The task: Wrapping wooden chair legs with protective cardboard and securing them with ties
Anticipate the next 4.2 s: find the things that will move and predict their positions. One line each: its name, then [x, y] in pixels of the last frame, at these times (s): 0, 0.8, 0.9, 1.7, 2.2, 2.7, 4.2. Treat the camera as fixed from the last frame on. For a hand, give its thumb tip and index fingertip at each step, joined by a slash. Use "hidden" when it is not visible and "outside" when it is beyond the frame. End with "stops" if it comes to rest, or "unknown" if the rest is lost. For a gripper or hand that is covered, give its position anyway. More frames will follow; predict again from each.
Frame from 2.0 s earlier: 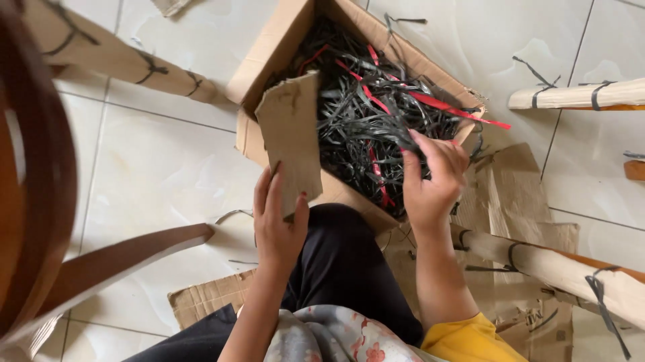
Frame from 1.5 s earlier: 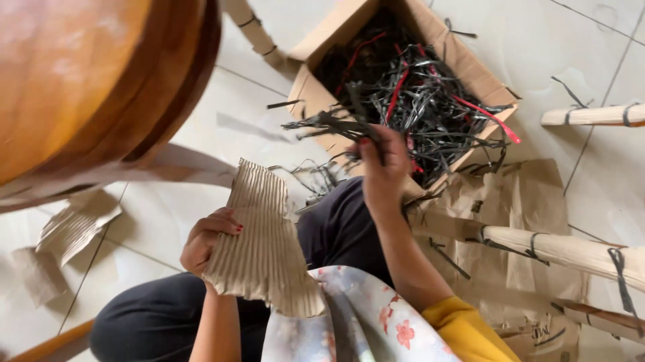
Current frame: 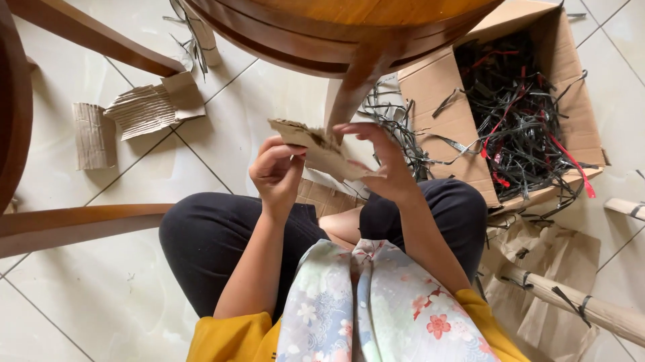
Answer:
torn corrugated cardboard sheet: [321, 151] [334, 144] [331, 142] [328, 128] [335, 117] stops
left hand: [304, 152]/[305, 149] [303, 157]/[302, 154] [301, 158]/[301, 155] [303, 150]/[303, 145] [312, 127]/[314, 119] [320, 120]/[320, 109] [318, 134]/[311, 117]
right hand: [344, 175]/[345, 129] [326, 158]/[332, 152] [332, 160]/[335, 156] [334, 164]/[344, 150] [337, 151]/[350, 143] [340, 142]/[355, 138] [338, 139]/[339, 134]

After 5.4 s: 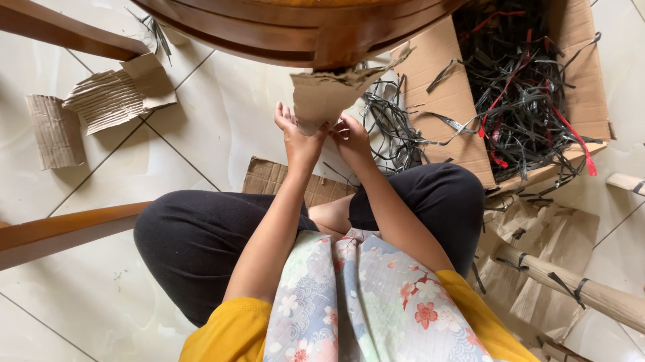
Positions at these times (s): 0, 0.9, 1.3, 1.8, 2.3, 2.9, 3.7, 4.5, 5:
single black plastic tie: hidden [336, 122] [336, 123] [320, 106] [304, 89] [295, 128] [308, 141] [322, 144] [332, 138]
left hand: [326, 127]/[278, 102] [331, 125]/[287, 98] [306, 121]/[297, 104] [305, 100]/[314, 98] [310, 95]/[314, 99] [286, 133]/[292, 126] [297, 148]/[304, 143] [334, 160]/[340, 167] [330, 137]/[329, 139]
right hand: [327, 130]/[331, 116] [340, 116]/[342, 114] [334, 119]/[328, 126] [338, 112]/[333, 116] [339, 109]/[338, 106] [333, 116]/[333, 116] [316, 139]/[332, 121] [317, 143]/[326, 140] [341, 146]/[340, 148]

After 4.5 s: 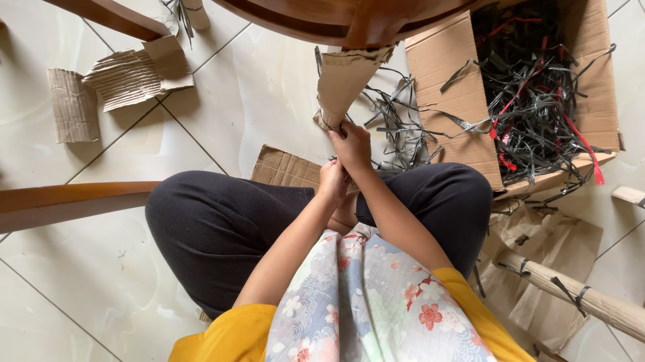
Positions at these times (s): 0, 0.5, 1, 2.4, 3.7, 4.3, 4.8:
single black plastic tie: [331, 135] [342, 128] [343, 127] [334, 124] [330, 120] [333, 118] [343, 116]
left hand: [341, 153]/[347, 160] [340, 127]/[338, 129] [345, 128]/[340, 125] [332, 132]/[332, 135] [271, 122]/[284, 132] [333, 124]/[331, 126] [347, 121]/[346, 119]
right hand: [327, 132]/[336, 129] [351, 136]/[349, 138] [345, 145]/[341, 150] [335, 123]/[344, 118] [343, 116]/[344, 121] [349, 112]/[349, 113] [357, 116]/[361, 120]

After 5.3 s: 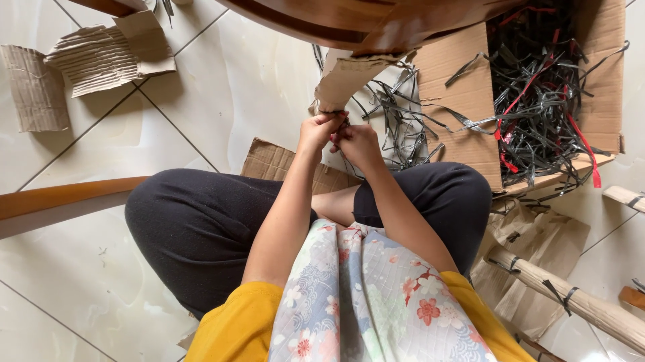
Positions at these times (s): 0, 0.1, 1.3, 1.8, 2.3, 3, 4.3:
left hand: [346, 117]/[345, 119] [349, 118]/[347, 121] [341, 119]/[341, 117] [342, 119]/[344, 117] [336, 124]/[337, 120] [337, 119]/[336, 119] [322, 118]/[321, 125]
right hand: [337, 140]/[335, 146] [339, 135]/[336, 139] [344, 116]/[343, 111] [335, 113]/[340, 111] [334, 113]/[338, 111] [336, 118]/[342, 120] [359, 131]/[350, 132]

